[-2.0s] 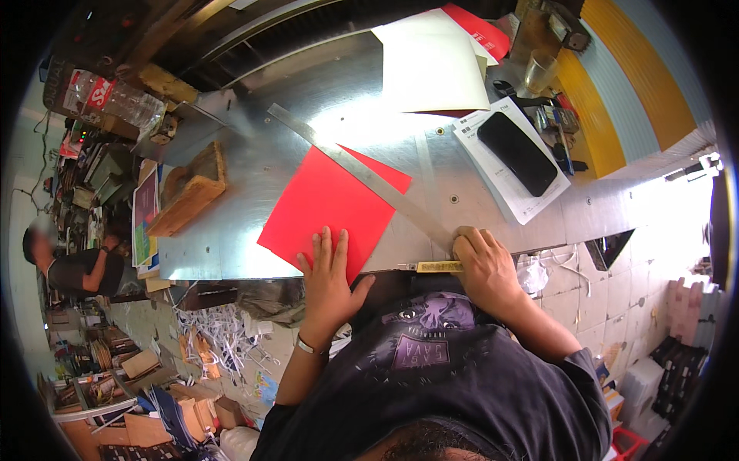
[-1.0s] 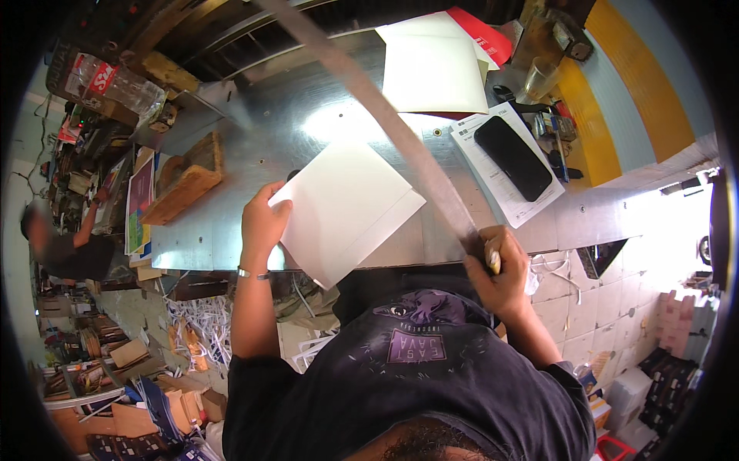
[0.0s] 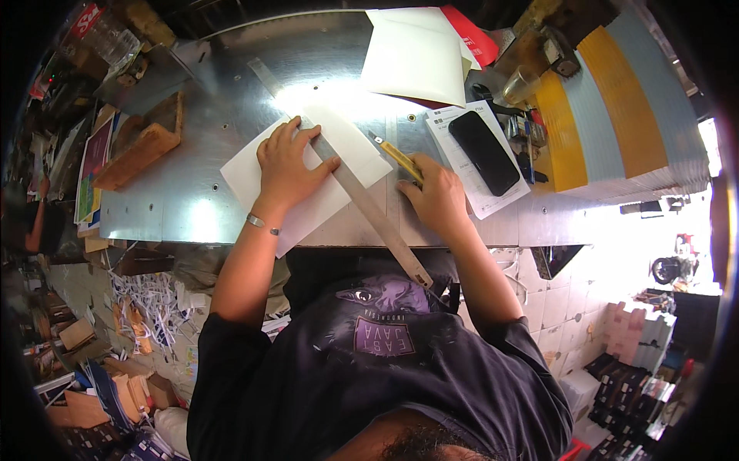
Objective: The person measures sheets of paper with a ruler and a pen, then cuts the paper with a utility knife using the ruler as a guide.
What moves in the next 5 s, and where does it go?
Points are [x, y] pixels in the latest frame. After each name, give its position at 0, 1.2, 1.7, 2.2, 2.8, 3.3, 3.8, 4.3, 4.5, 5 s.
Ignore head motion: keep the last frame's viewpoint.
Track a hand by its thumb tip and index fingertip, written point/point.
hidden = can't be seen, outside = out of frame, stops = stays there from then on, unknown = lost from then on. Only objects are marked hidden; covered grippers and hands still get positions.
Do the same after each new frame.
long steel ruler: [339, 171] [341, 164] [343, 165] [342, 165] [341, 165] [340, 164] [339, 156] stops
yellow utility knife: [401, 160] [391, 144] [386, 159] [383, 158] [383, 156] [400, 121] [340, 87] [330, 84] stops
left hand: [334, 160]/[316, 129] [338, 161]/[319, 129] [337, 160]/[319, 129] [336, 162]/[317, 129] [337, 161]/[317, 129] [339, 161]/[317, 127] [345, 161]/[319, 125] stops
right hand: [403, 183]/[409, 164] [391, 164]/[387, 152] [392, 175]/[390, 164] [391, 174]/[389, 167] [386, 171]/[390, 165] [388, 138]/[404, 146] [337, 102]/[336, 95] [334, 101]/[326, 88] [333, 98]/[328, 90] [330, 96]/[327, 85]

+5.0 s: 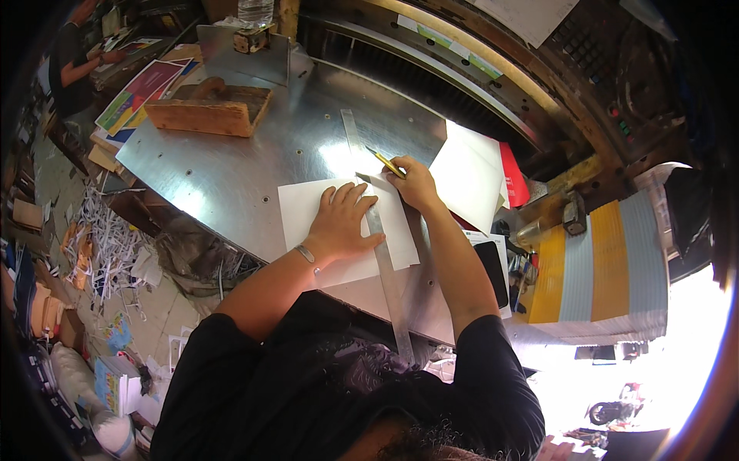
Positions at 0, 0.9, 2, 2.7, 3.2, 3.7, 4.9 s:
folded red and white paper: [346, 228] [345, 229] [327, 229] stops
yellow utility knife: [389, 166] [388, 169] [391, 317] [391, 319] [389, 319] [390, 321] [383, 330]
left hand: [379, 237]/[372, 197] [374, 235]/[370, 198] [341, 224]/[351, 185] [355, 223]/[356, 185] [356, 229]/[359, 186] [357, 228]/[359, 185] [362, 240]/[358, 188]
right hand: [387, 177]/[388, 166] [386, 178]/[386, 172] [385, 328]/[399, 306] [385, 332]/[400, 308] [385, 335]/[399, 308] [387, 336]/[399, 308] [386, 334]/[391, 294]

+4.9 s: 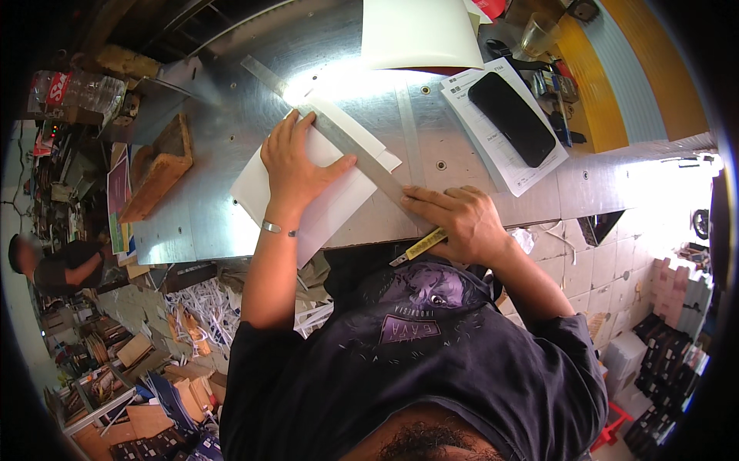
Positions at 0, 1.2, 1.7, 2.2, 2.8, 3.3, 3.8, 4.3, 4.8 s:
long steel ruler: [349, 146] [349, 146] [349, 146] [349, 146] [357, 159] [355, 161] [354, 155] stops
yellow utility knife: [424, 244] [427, 244] [427, 244] [427, 245] [430, 160] [437, 156] stops
left hand: [351, 161]/[310, 117] [348, 159]/[310, 116] [354, 161]/[308, 117] [353, 160]/[309, 117] [348, 162]/[306, 116] [347, 163]/[304, 121] [353, 165]/[302, 129] [356, 162]/[309, 133] [359, 161]/[312, 135]
right hand: [430, 246]/[409, 202] [435, 243]/[411, 200] [437, 245]/[411, 201] [437, 244]/[411, 201] [426, 201]/[436, 145] outside [575, 449]/[588, 446] [564, 449]/[560, 451] [581, 427]/[575, 427]

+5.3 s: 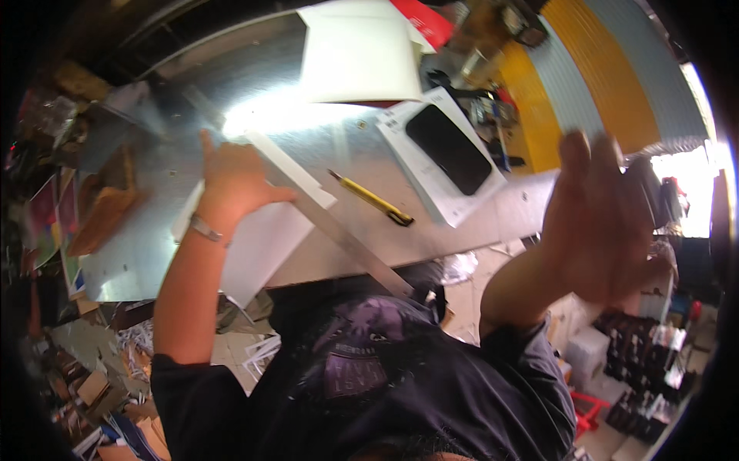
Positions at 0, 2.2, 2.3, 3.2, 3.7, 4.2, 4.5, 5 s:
long steel ruler: [298, 198] [290, 190] [290, 190] [291, 192] [286, 183] [333, 161] [417, 114] [458, 102]
blue pen: hidden [264, 105] [263, 105] [387, 205] [374, 244] [449, 230] [522, 232] [535, 208]
left hand: [294, 200]/[250, 165] [294, 200]/[244, 168] [294, 200]/[244, 169] [287, 196]/[240, 163] [280, 187]/[237, 144] [263, 286]/[214, 232] [264, 318]/[213, 269] [245, 298]/[223, 269]
right hand: [622, 252]/[622, 186] [256, 115]/[261, 113] [255, 115]/[259, 113] [361, 220]/[357, 194] [388, 268]/[363, 240] [444, 252]/[434, 223] [508, 244]/[506, 226] [535, 223]/[528, 213]

